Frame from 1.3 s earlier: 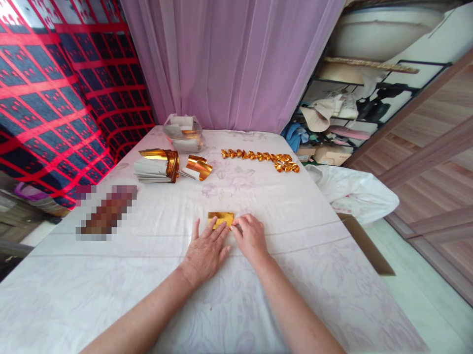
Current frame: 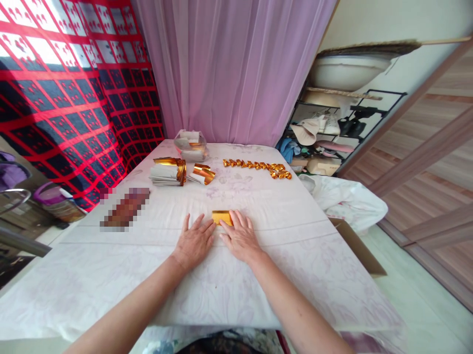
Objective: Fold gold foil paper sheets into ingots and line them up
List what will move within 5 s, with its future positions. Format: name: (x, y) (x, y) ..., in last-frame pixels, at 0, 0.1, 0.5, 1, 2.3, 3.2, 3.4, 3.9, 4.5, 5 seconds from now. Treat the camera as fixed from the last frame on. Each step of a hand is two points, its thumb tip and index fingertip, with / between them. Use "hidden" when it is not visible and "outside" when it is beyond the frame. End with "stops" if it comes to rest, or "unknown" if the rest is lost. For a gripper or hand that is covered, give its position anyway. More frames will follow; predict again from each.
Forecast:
left hand: (212, 234)/(218, 225) (212, 234)/(217, 225) (219, 234)/(222, 226) (213, 229)/(218, 224) (216, 224)/(217, 224) (219, 223)/(217, 223) (219, 224)/(217, 222) (217, 223)/(212, 206) (216, 224)/(213, 216) (215, 223)/(213, 217)
right hand: (220, 234)/(219, 221) (225, 233)/(226, 220) (229, 233)/(231, 220) (229, 232)/(230, 220) (232, 216)/(228, 219) (233, 219)/(227, 216) (233, 219)/(228, 215) (233, 223)/(229, 212) (231, 226)/(226, 213) (230, 224)/(225, 213)

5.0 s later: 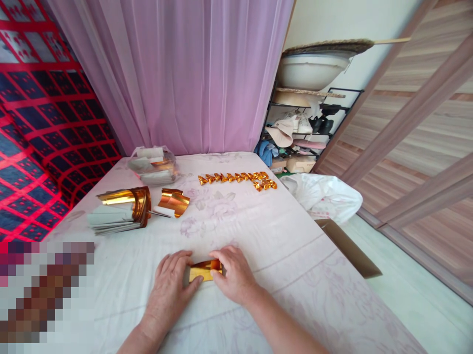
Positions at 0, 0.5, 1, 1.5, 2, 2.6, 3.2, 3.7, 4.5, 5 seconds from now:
left hand: (197, 274)/(193, 265) (197, 274)/(195, 260) (197, 275)/(194, 263) (197, 275)/(194, 262) (197, 275)/(197, 273) (197, 276)/(198, 275) (203, 275)/(198, 276) (201, 276)/(197, 277) (205, 278)/(199, 276) (197, 278)/(198, 276)
right hand: (217, 270)/(209, 256) (216, 270)/(208, 256) (217, 269)/(208, 254) (217, 269)/(207, 254) (215, 270)/(213, 271) (211, 270)/(212, 271) (215, 271)/(215, 269) stops

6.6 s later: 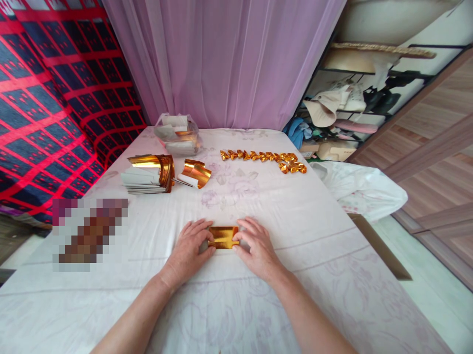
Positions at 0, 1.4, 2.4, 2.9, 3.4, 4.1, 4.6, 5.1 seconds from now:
left hand: (210, 246)/(212, 244) (215, 247)/(212, 243) (212, 240)/(206, 256) (223, 259)/(228, 246) (221, 262)/(224, 247) (222, 259)/(225, 247) (219, 254)/(225, 238) (224, 260)/(229, 242)
right hand: (237, 245)/(234, 242) (238, 241)/(235, 246) (240, 238)/(235, 230) (242, 237)/(235, 227) (246, 235)/(241, 238) (241, 250)/(237, 255) (240, 243)/(240, 244) (237, 237)/(239, 238)

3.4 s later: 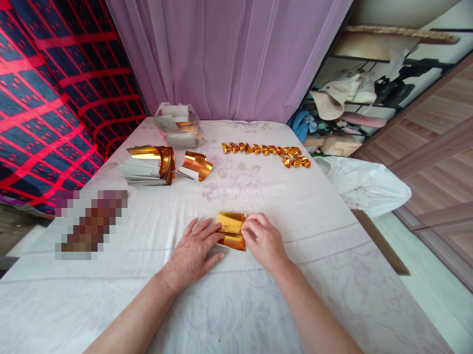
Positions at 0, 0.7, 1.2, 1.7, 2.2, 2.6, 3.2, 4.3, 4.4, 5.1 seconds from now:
smartphone with maroon back: (95, 221) (95, 221) (95, 221) (95, 221) (95, 221) (95, 221) (95, 221) (103, 213) (105, 214) (128, 217)
left hand: (221, 254)/(225, 239) (222, 251)/(225, 240) (220, 247)/(226, 231) (224, 252)/(230, 235) (239, 271)/(237, 242) (239, 271)/(237, 242) (224, 248)/(226, 236) (115, 207)/(101, 201) (105, 204)/(112, 202) (103, 209)/(140, 201)
right hand: (246, 228)/(242, 231) (241, 243)/(237, 247) (240, 236)/(241, 237) (238, 230)/(239, 231) (237, 228)/(239, 231) (237, 228)/(239, 231) (237, 231)/(239, 236) stops

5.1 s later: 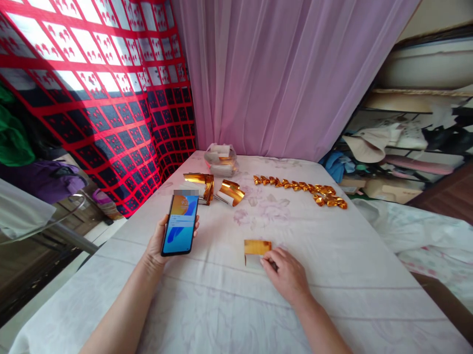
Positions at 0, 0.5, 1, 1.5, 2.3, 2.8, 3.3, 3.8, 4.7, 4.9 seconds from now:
smartphone with maroon back: (180, 223) (166, 218) (162, 223) stops
left hand: (171, 213)/(190, 212) (176, 221)/(167, 213) (189, 224)/(183, 214) (261, 293)/(260, 265) (258, 299)/(260, 268) (257, 296)/(260, 267) (258, 295)/(259, 268) (258, 291)/(259, 267) stops

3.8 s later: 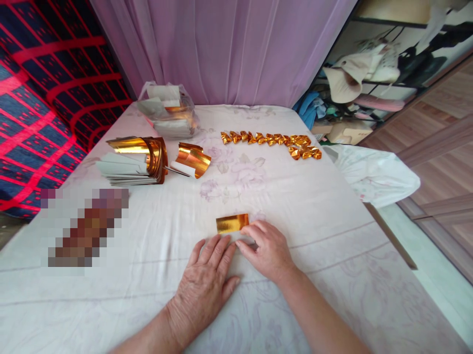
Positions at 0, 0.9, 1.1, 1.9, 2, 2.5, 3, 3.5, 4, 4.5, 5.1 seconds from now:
left hand: (237, 273)/(236, 246) (239, 272)/(237, 247) (239, 272)/(236, 247) (237, 271)/(239, 247) (236, 270)/(239, 246) (239, 272)/(239, 246) (238, 271)/(239, 246) (237, 273)/(236, 249) (233, 277)/(230, 251) (227, 276)/(223, 255) (227, 274)/(223, 257)
right hand: (241, 237)/(242, 237) (240, 239)/(242, 236) (241, 239)/(242, 236) (252, 237)/(257, 235) (254, 235)/(258, 235) (251, 239)/(251, 241) (251, 234)/(246, 237) (247, 238)/(243, 242) (247, 239)/(245, 242) (247, 239)/(244, 243) (238, 243)/(243, 242)

